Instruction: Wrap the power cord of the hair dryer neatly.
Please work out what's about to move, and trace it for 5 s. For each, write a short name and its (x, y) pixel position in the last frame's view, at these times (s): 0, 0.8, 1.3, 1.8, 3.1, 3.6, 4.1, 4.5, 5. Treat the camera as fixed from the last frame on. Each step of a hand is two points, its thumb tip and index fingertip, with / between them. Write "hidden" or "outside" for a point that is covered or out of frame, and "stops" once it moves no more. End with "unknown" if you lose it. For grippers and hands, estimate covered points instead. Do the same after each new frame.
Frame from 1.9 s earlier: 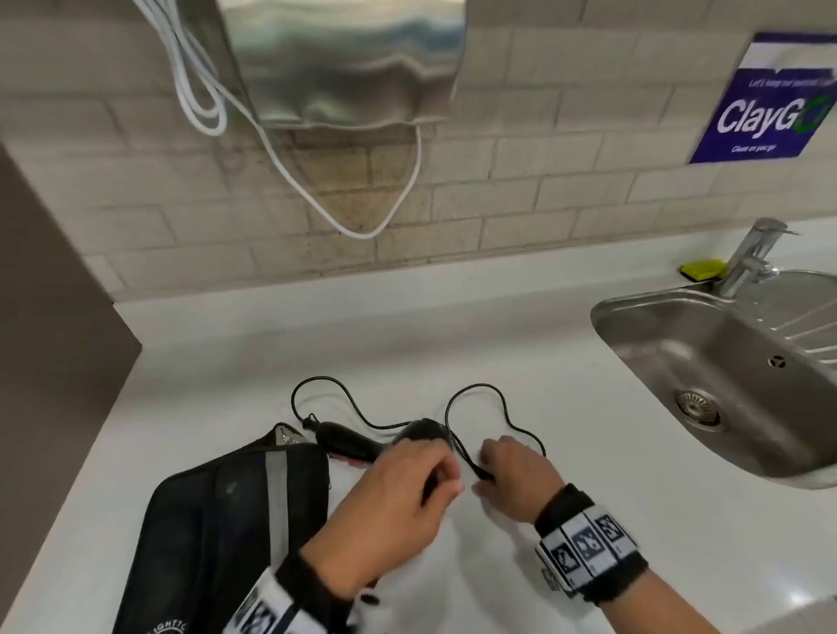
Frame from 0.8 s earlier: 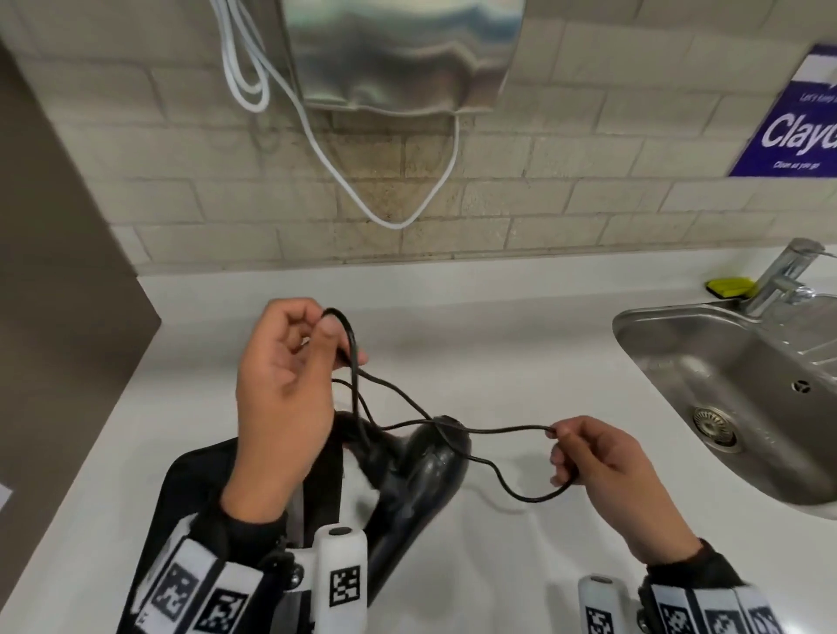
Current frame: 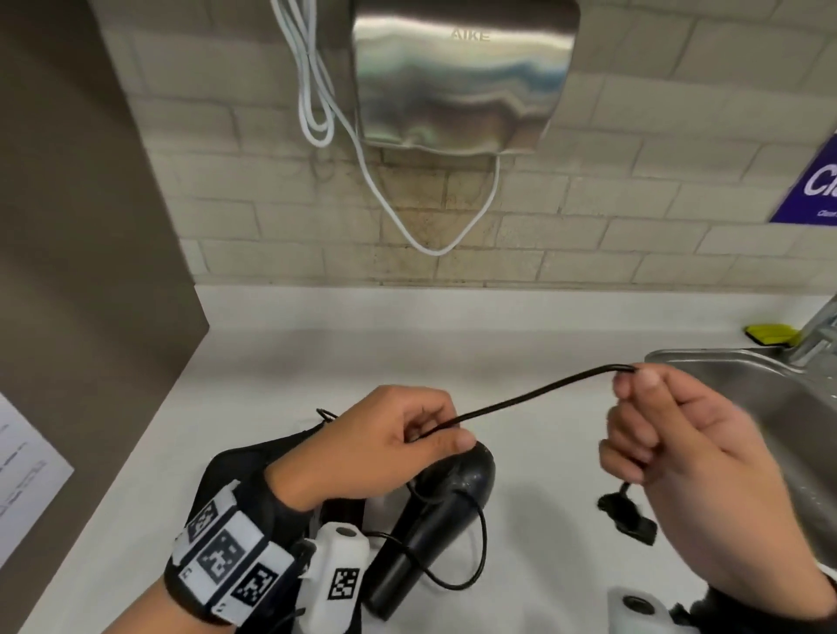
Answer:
black hair dryer: (447, 503) (447, 503) (447, 503) (447, 503) (443, 511) (406, 518) (409, 532) (431, 548) (420, 549)
black power cord with plug: (504, 405) (542, 367) (559, 382) (451, 383) (495, 329) (412, 396) (417, 470) (452, 402) (443, 407)
left hand: (475, 438)/(446, 455) (527, 365)/(516, 388) (397, 440)/(352, 464) (452, 372)/(421, 403) (414, 381)/(423, 428) (341, 343)/(369, 371) (393, 349)/(429, 363) (429, 382)/(469, 425) (423, 392)/(455, 433)
right hand: (647, 374)/(626, 402) (561, 411)/(553, 384) (803, 316)/(767, 349) (439, 410)/(432, 379) (572, 344)/(552, 342) (456, 453)/(434, 441) (476, 507)/(464, 509) (479, 392)/(470, 401) (462, 389)/(453, 425)

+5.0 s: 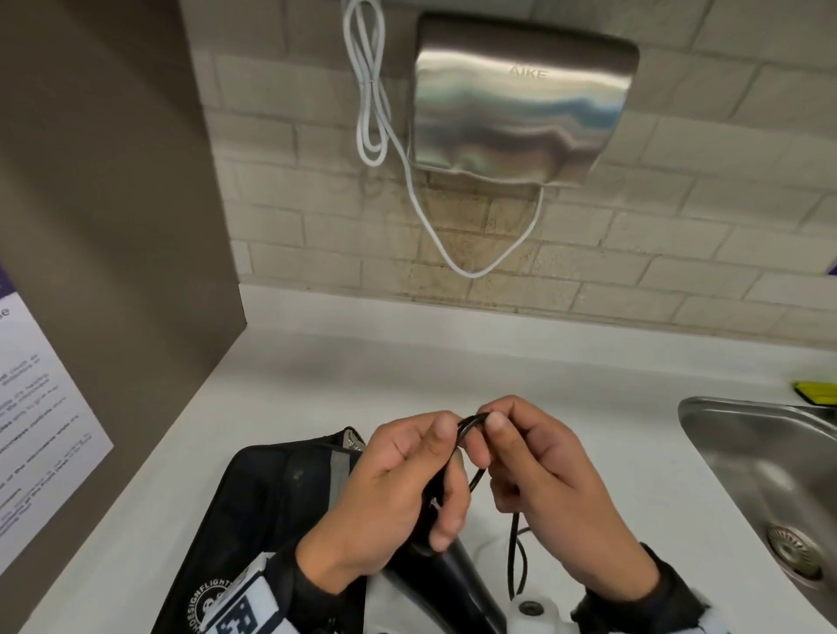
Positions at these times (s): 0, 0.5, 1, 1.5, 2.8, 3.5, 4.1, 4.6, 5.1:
black hair dryer: (434, 573) (441, 567) (460, 568) (473, 584) (457, 586) (448, 570) (450, 546) (477, 574) (458, 592)
black power cord with plug: (471, 431) (465, 419) (456, 454) (492, 482) (483, 464) (455, 446) (437, 438) (494, 478) (499, 495)
left hand: (455, 414)/(481, 459) (429, 398)/(470, 410) (447, 414)/(476, 406) (493, 448)/(525, 457) (475, 467)/(474, 499) (453, 442)/(483, 442) (446, 431)/(456, 390) (499, 478)/(525, 440) (501, 493)/(502, 522)
right hand: (491, 415)/(479, 451) (471, 508)/(484, 492) (546, 572)/(504, 574) (546, 477)/(516, 479) (481, 460)/(472, 447) (484, 477)/(462, 443) (532, 566)/(510, 569) (536, 485)/(507, 481) (505, 503)/(479, 480)

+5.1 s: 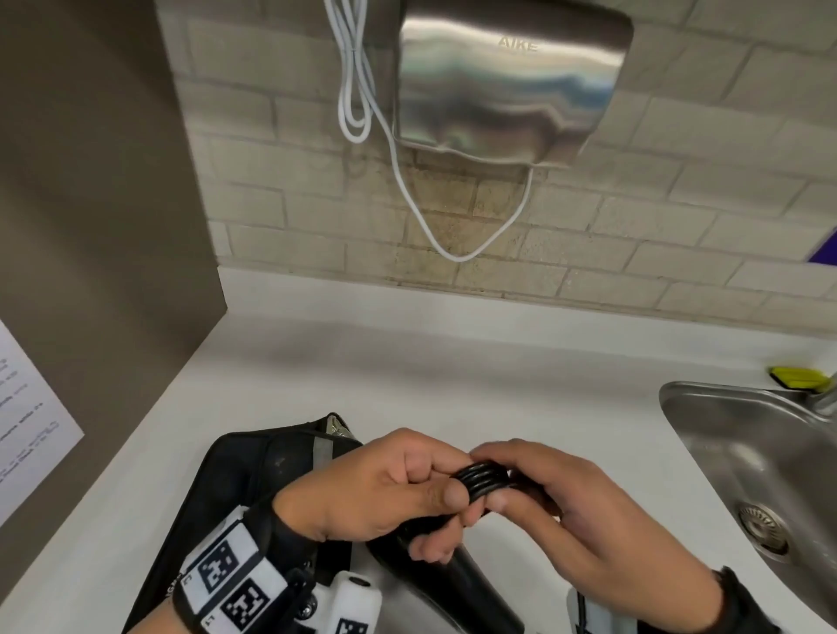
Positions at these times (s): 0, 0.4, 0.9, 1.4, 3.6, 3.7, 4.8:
black hair dryer: (439, 578) (431, 565) (450, 575) (434, 571) (451, 551) (442, 550) (441, 567)
black power cord with plug: (481, 481) (489, 481) (490, 492) (483, 482) (469, 432) (463, 429) (486, 461)
left hand: (483, 480)/(485, 509) (483, 469)/(474, 498) (484, 486)/(481, 500) (475, 476)/(448, 499) (458, 409)/(467, 433) (453, 406)/(463, 422) (481, 453)/(501, 431)
right hand: (488, 489)/(462, 466) (504, 482)/(492, 495) (524, 475)/(526, 470) (507, 442)/(478, 453) unknown

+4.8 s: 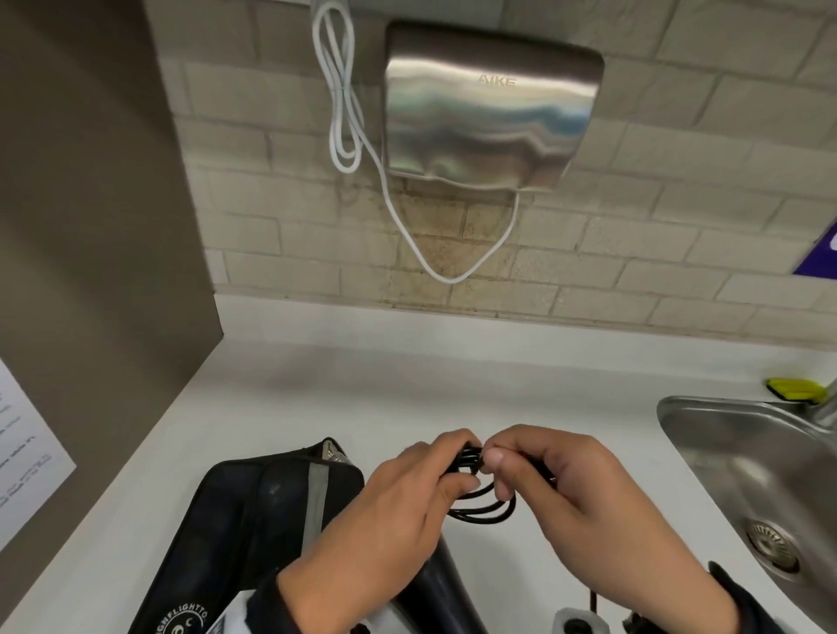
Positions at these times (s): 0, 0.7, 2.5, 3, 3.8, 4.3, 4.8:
black hair dryer: (434, 595) (438, 599) (466, 544) (462, 538) (403, 541) (407, 571) (407, 580)
black power cord with plug: (476, 484) (474, 483) (469, 427) (482, 440) (423, 431) (437, 453) (449, 481)
left hand: (472, 475)/(491, 453) (465, 469)/(476, 473) (461, 407)/(470, 422) (477, 418)/(480, 418) (417, 425)/(429, 417) (431, 441)/(441, 431) (437, 462)/(451, 457)
right hand: (489, 450)/(502, 508) (482, 467)/(477, 442) unknown

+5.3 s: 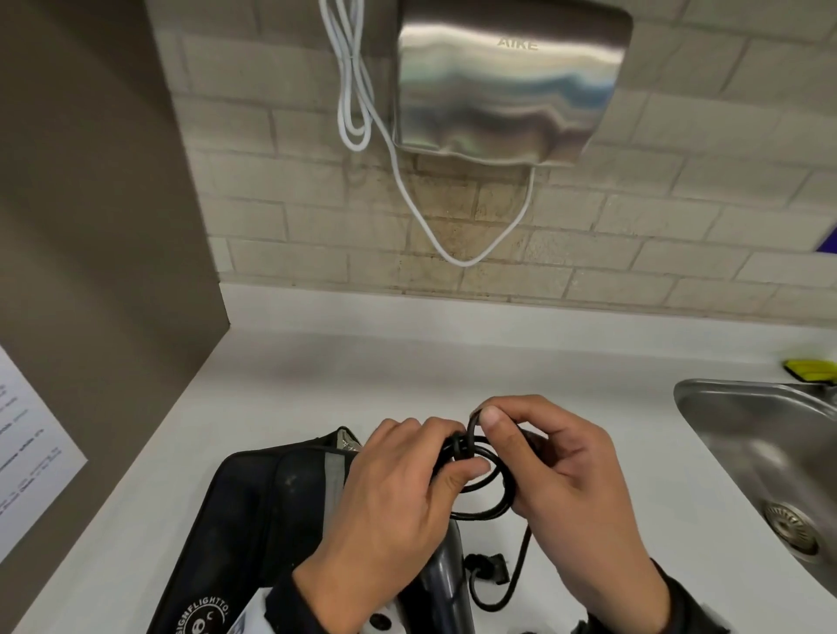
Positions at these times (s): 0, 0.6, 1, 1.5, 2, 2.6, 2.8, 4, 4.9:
black hair dryer: (438, 582) (441, 570) (448, 567) (453, 576) (453, 562) (452, 570) (439, 558) (439, 568) (442, 591)
black power cord with plug: (476, 477) (465, 460) (471, 456) (469, 441) (460, 427) (465, 436) (450, 432) (461, 441) (487, 472)
left hand: (481, 449)/(468, 444) (464, 444)/(462, 444) (472, 431)/(484, 442) (466, 430)/(470, 428) (452, 409)/(454, 411) (459, 410)/(456, 412) (441, 410)/(440, 411) (464, 424)/(467, 388) (500, 459)/(487, 458)
right hand: (492, 424)/(473, 429) (469, 478)/(457, 457) (467, 487)/(506, 442) (478, 471)/(459, 478) (568, 540)/(544, 575) (662, 485)/(632, 482) (634, 574)/(676, 622) (521, 470)/(502, 473) (505, 413)/(501, 420)

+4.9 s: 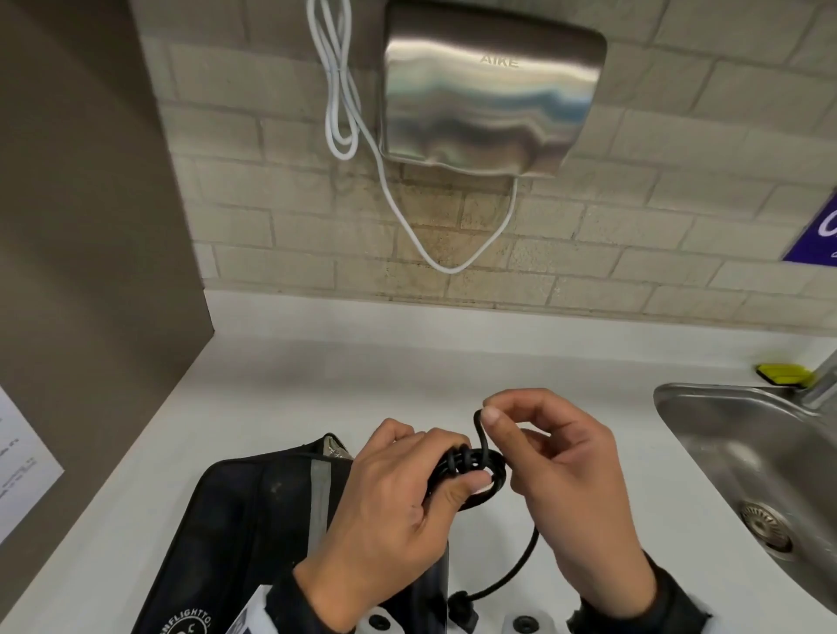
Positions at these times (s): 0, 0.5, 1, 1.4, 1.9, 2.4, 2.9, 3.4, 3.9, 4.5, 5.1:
black hair dryer: (426, 591) (431, 566) (428, 552) (438, 564) (425, 553) (426, 559) (425, 570) (426, 592) (428, 586) (436, 581) (425, 571)
black power cord with plug: (471, 473) (455, 448) (456, 440) (452, 429) (441, 422) (454, 439) (450, 442) (473, 468) (481, 479) (465, 458) (455, 444)
left hand: (483, 459)/(471, 459) (454, 442)/(454, 440) (455, 411)/(472, 429) (455, 411)/(471, 424) (431, 398)/(446, 403) (442, 405)/(461, 418) (452, 424)/(466, 429) (477, 442)/(488, 443) (490, 458)/(497, 416) (463, 442)/(465, 410) (458, 421)/(473, 420)
right hand: (488, 415)/(485, 422) (461, 470)/(453, 471) (463, 469)/(469, 430) (453, 450)/(450, 442) (515, 525)/(493, 562) (614, 462)/(570, 451) (485, 548)/(502, 492) (510, 434)/(501, 442) (499, 436)/(491, 427) (455, 477)/(463, 430) (451, 465)/(482, 453)

